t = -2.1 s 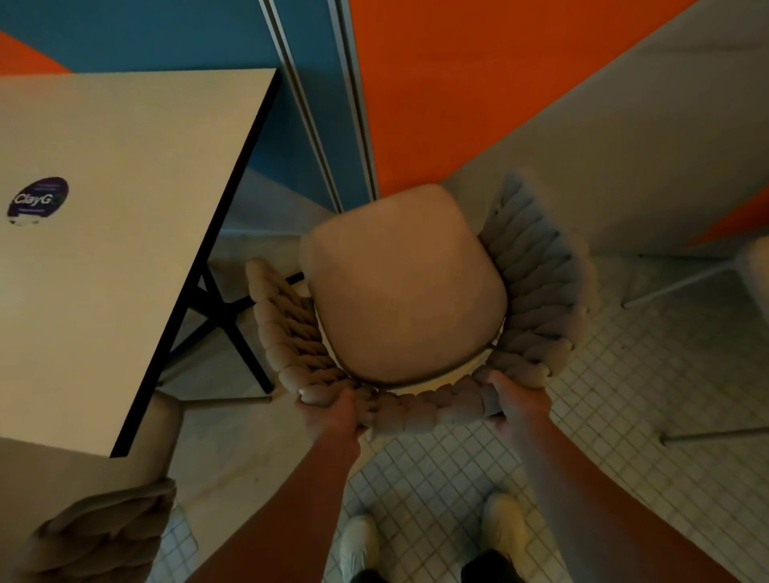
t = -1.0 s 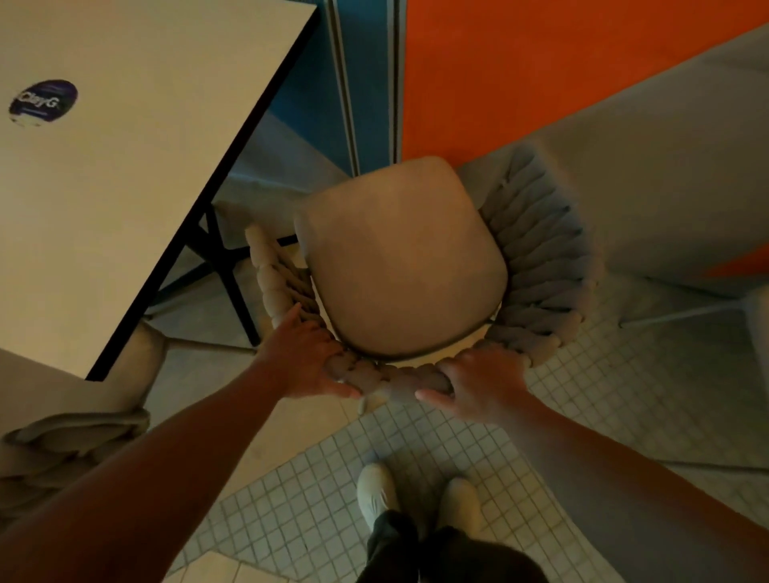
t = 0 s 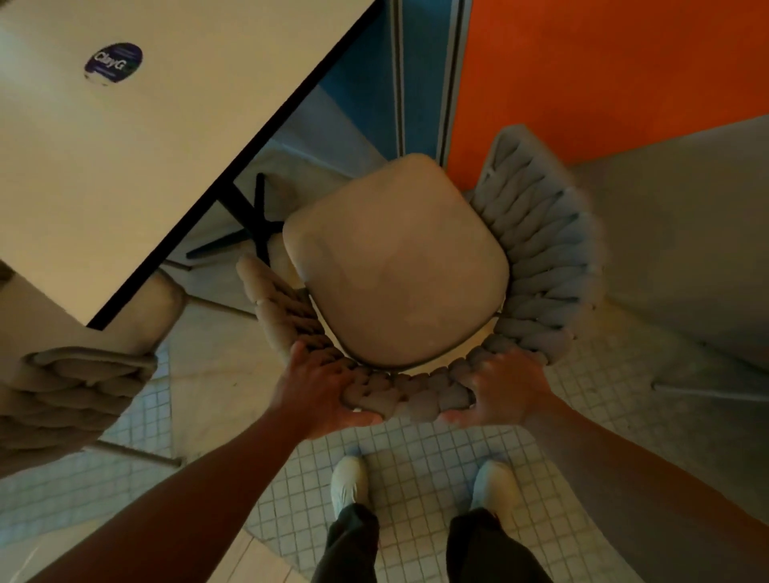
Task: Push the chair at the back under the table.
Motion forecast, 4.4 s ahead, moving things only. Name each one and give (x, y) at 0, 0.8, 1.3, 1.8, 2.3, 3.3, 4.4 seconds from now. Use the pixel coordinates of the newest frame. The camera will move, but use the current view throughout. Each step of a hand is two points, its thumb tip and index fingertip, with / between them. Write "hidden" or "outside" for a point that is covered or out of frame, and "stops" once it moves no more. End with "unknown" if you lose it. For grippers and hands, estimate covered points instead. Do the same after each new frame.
beige woven-back armchair: (415, 282) (411, 281) (430, 270) (449, 256) (444, 258) (446, 226) (462, 206)
left hand: (384, 415)/(364, 376) (416, 408)/(379, 389) (507, 398)/(448, 369) (514, 373)/(456, 343) (525, 357)/(459, 352) (456, 333)/(401, 377) (473, 298)/(423, 346)
right hand: (438, 413)/(465, 383) (464, 403)/(470, 367) (527, 351)/(506, 340) (548, 329)/(524, 322) (555, 309)/(528, 303) (562, 245)/(524, 250) (547, 194)/(566, 164)

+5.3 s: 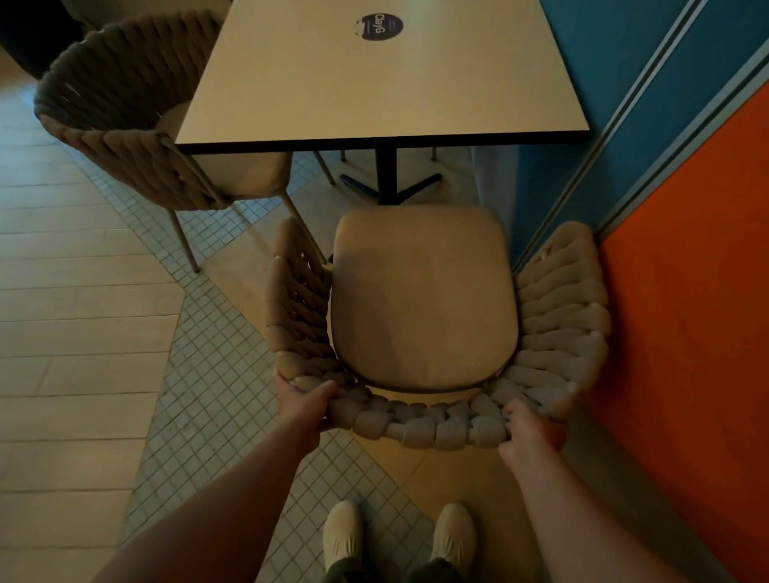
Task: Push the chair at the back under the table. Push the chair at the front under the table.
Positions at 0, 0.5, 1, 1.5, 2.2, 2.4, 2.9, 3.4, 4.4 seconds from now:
beige woven-back armchair: (427, 325) (424, 281) (425, 276) (436, 312) (430, 289) (429, 283) (429, 281) (429, 284) (412, 286)
left hand: (343, 390)/(296, 361) (349, 327)/(298, 302) (347, 310)/(315, 299) (354, 362)/(323, 345) (352, 337)/(322, 321) (352, 329)/(319, 315) (349, 325)/(316, 313) (347, 321)/(315, 312) (351, 438)/(337, 409)
right hand: (502, 408)/(522, 403) (499, 334)/(517, 337) (497, 322)/(509, 323) (515, 384)/(534, 381) (507, 347)/(524, 345) (504, 341)/(520, 340) (502, 338)/(519, 336) (500, 340)/(519, 345) (397, 421)/(416, 393)

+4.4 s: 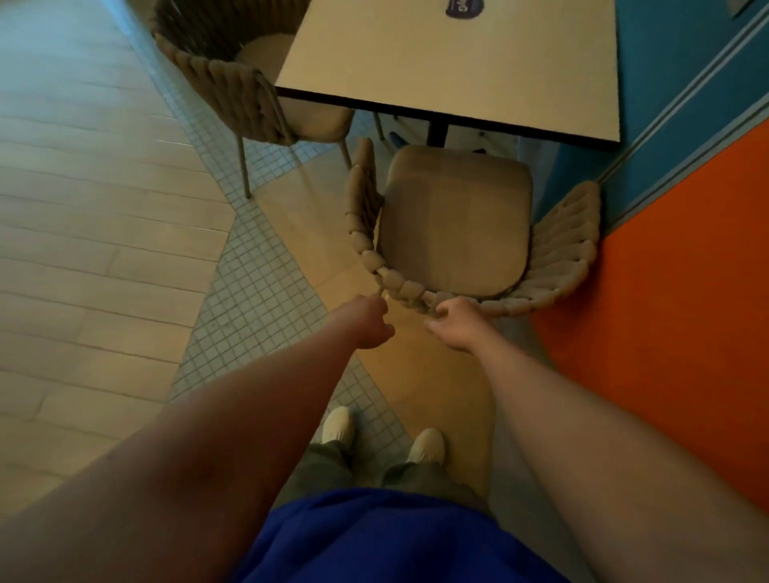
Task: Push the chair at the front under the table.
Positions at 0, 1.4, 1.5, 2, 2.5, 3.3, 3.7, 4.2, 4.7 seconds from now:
beige woven-back armchair: (258, 78) (258, 78) (258, 78) (258, 78) (258, 78) (258, 51) (264, 60) (270, 59) (259, 48)
left hand: (392, 324)/(382, 309) (127, 100)/(138, 98) (118, 80)/(129, 79) (102, 7)/(120, 6) outside outside outside/(221, 3) (221, 3)/(232, 13) outside/(222, 7)
right hand: (423, 321)/(436, 311) (151, 101)/(181, 107) (140, 84)/(172, 93) (113, 14)/(149, 45) outside/(145, 30) (171, 11)/(176, 31) (182, 22)/(185, 40) (192, 28)/(191, 38) (184, 26)/(185, 39)

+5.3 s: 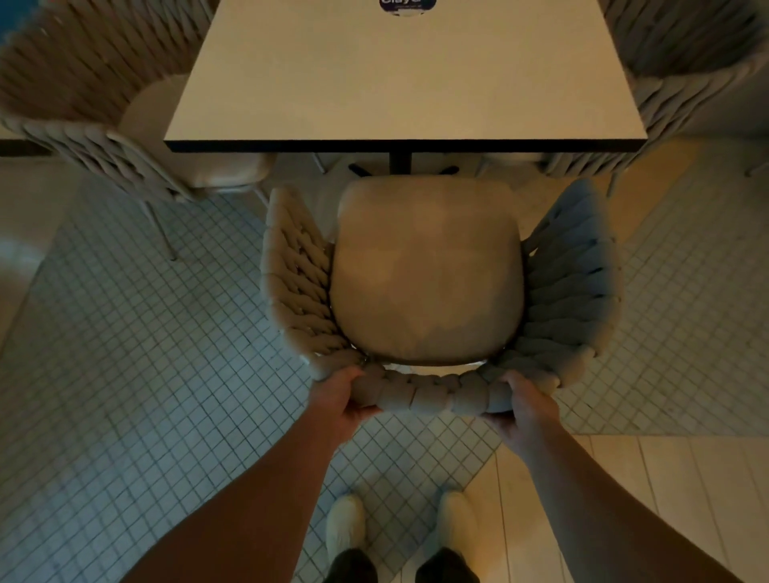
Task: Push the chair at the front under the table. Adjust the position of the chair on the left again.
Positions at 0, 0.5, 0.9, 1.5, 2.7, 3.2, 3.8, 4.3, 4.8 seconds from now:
beige woven-back armchair: (433, 288) (432, 288) (432, 288) (429, 293) (421, 269) stops
left hand: (366, 377)/(359, 369) (369, 378)/(361, 372) (364, 375)/(358, 366) (365, 384)/(359, 378) (349, 494)/(332, 427) (255, 536)/(246, 470) outside outside outside
right hand: (494, 374)/(509, 379) (497, 375)/(506, 380) (494, 377)/(505, 383) (495, 381)/(507, 385) (457, 472)/(466, 463) (339, 500)/(362, 512) outside/(24, 393) outside outside

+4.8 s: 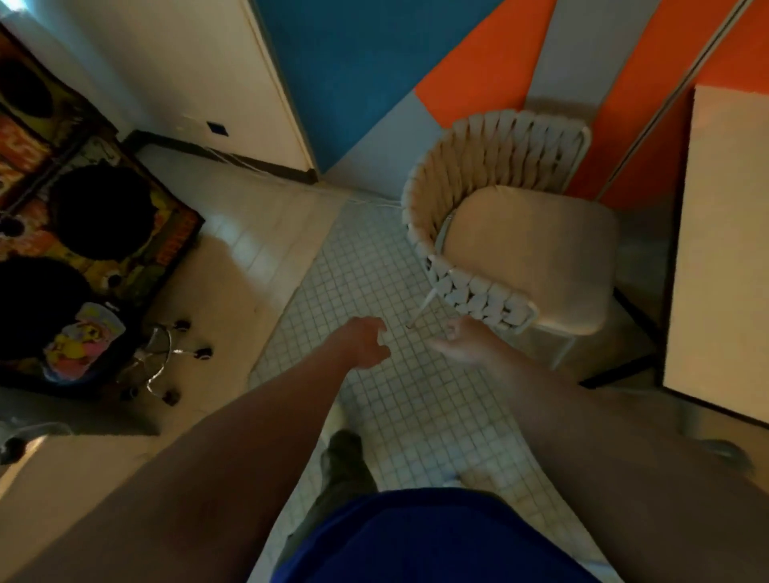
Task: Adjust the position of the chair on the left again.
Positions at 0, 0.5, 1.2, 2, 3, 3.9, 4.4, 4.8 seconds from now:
gray woven-back armchair: (511, 234) (511, 234) (511, 234) (501, 215) (539, 228) (546, 227) (543, 221) (540, 214)
left hand: (387, 349)/(382, 327) (370, 211)/(375, 200) (434, 157)/(424, 168) (451, 162)/(455, 170) (490, 183)/(492, 188) (498, 193)/(500, 194) (496, 191)/(499, 195) (502, 191)/(504, 194)
right hand: (431, 341)/(446, 339) (396, 231)/(390, 252) (419, 183)/(412, 203) (435, 182)/(433, 186) (477, 208)/(471, 216) (489, 226)/(479, 238) stops

